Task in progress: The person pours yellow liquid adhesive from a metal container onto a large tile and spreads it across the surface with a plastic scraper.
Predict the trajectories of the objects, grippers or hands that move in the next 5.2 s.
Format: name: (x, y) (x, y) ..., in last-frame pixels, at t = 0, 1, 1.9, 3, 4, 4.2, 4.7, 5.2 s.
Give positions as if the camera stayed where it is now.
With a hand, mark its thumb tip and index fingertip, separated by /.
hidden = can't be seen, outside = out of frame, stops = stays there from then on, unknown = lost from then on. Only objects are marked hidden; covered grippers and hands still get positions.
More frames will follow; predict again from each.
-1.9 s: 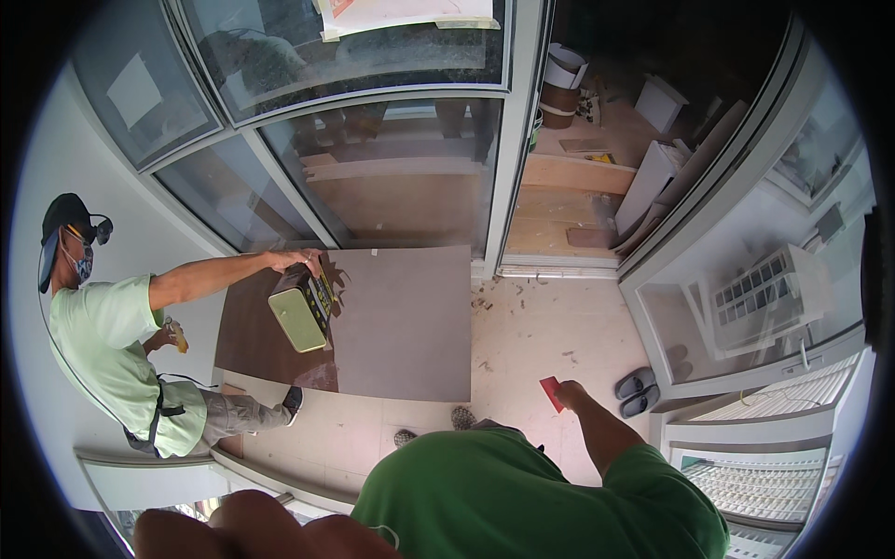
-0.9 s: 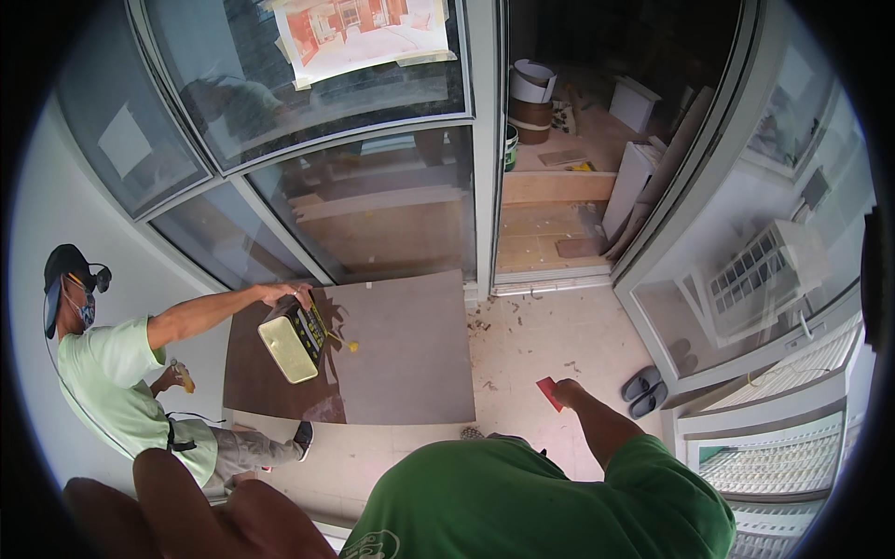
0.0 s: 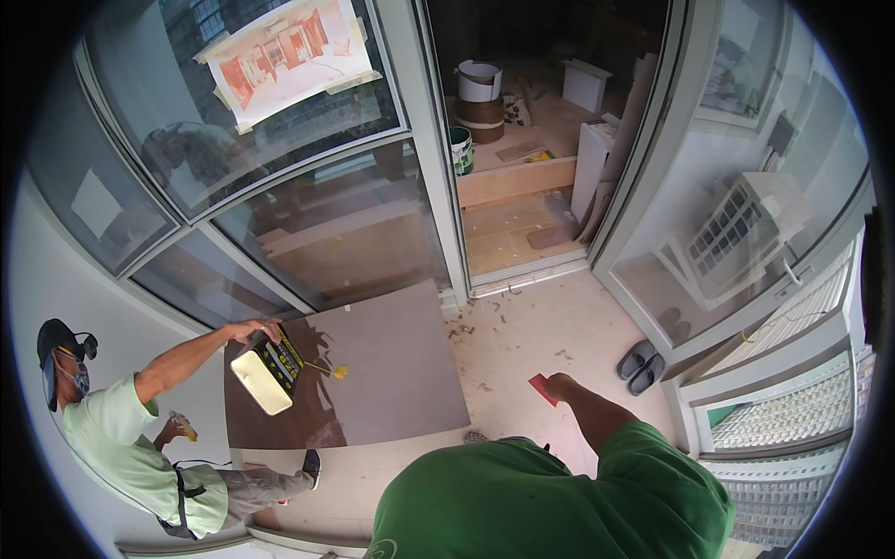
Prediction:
red plastic scraper: (543, 389) (559, 400) (548, 392) (550, 394) (552, 392) (547, 390) (547, 397) (539, 400)
left hand: (386, 513)/(387, 512) (460, 447)/(472, 465) (402, 482)/(415, 471) (395, 523)/(394, 523) (415, 540)/(414, 540) (410, 533)/(408, 534) (402, 534)/(401, 535) (403, 535)/(401, 535)
right hand: (547, 391)/(552, 393) (561, 401)/(567, 405) (549, 393)/(554, 396) (554, 396)/(558, 400) (552, 395)/(553, 392) (545, 391)/(547, 390) (547, 398)/(549, 397) (540, 400)/(546, 402)

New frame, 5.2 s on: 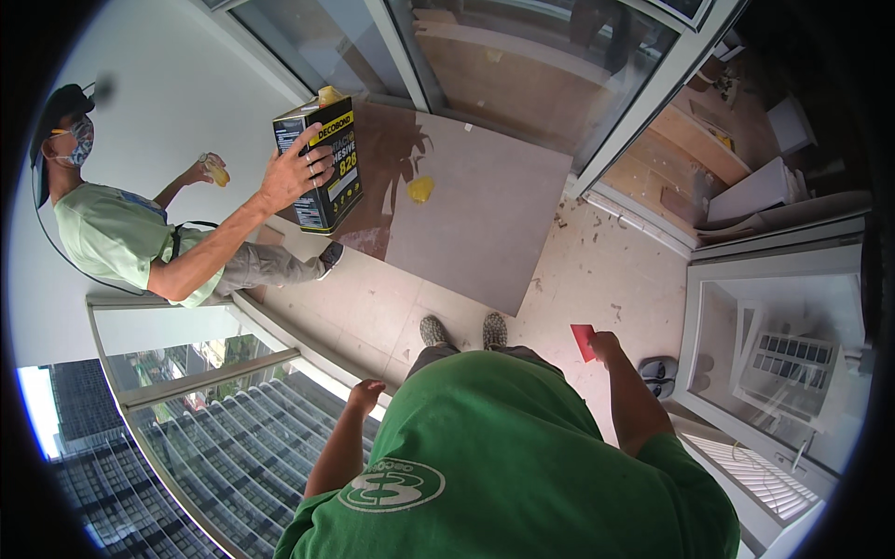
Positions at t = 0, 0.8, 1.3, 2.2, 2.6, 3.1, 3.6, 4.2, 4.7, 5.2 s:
red plastic scraper: (583, 341) (548, 247) (461, 162) (457, 156) (466, 169) (453, 181) (394, 206) (411, 161) (401, 184) (432, 120)
left hand: (384, 387)/(382, 383) (403, 367)/(399, 370) (441, 293)/(437, 291) (445, 218)/(425, 214) (447, 217)/(426, 216) (450, 217)/(437, 214) (458, 219)/(452, 219) (469, 214)/(463, 210) stops
right hand: (585, 342)/(587, 347) (552, 245)/(551, 241) (466, 154)/(467, 157) (466, 167)/(455, 154) (472, 170)/(473, 162) (446, 176)/(450, 180) (386, 202)/(393, 201) (426, 155)/(415, 167) (415, 178)/(407, 187) (445, 113)/(438, 125)

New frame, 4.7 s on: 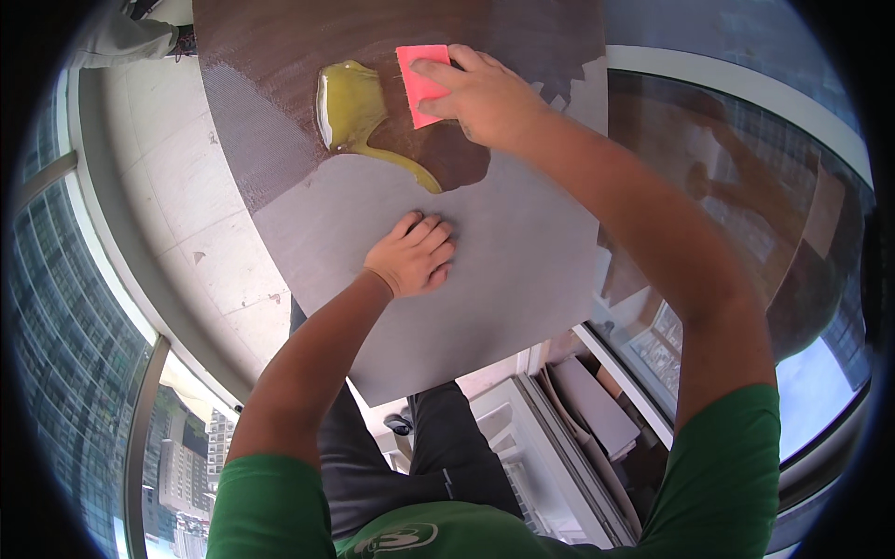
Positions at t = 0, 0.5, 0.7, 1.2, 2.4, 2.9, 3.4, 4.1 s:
red plastic scraper: (427, 84) (589, 77) (605, 73) (609, 78) (608, 91) (569, 119) (592, 113) (580, 137)
right hand: (460, 114)/(427, 105) (614, 106)/(584, 93) (628, 99)/(596, 85) (630, 104)/(598, 87) (623, 113)/(595, 95) (595, 148)/(560, 125) (610, 146)/(581, 121) (591, 175)/(568, 144)

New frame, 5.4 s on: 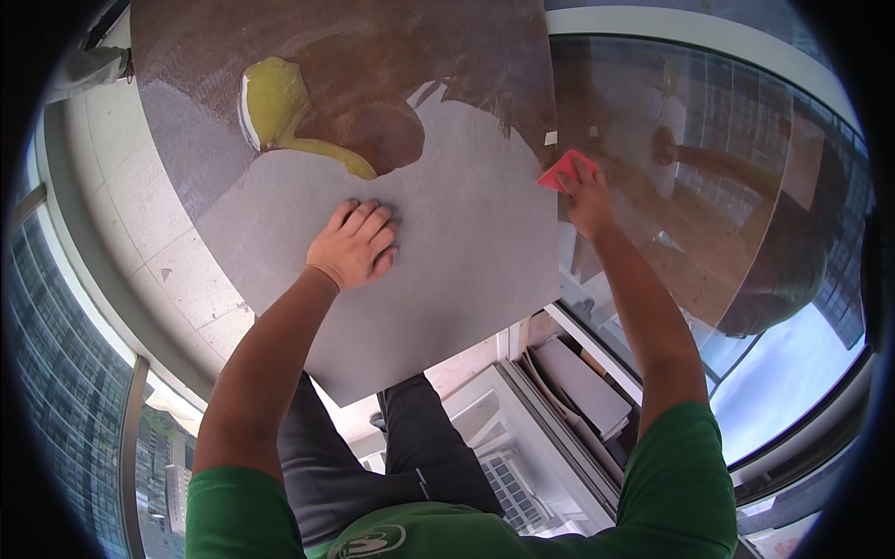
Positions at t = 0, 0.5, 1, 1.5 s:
red plastic scraper: (566, 172) (527, 91) (556, 166) (576, 163)
right hand: (572, 194)/(559, 170) (546, 121)/(538, 89) (564, 191)/(560, 164) (580, 166)/(584, 155)

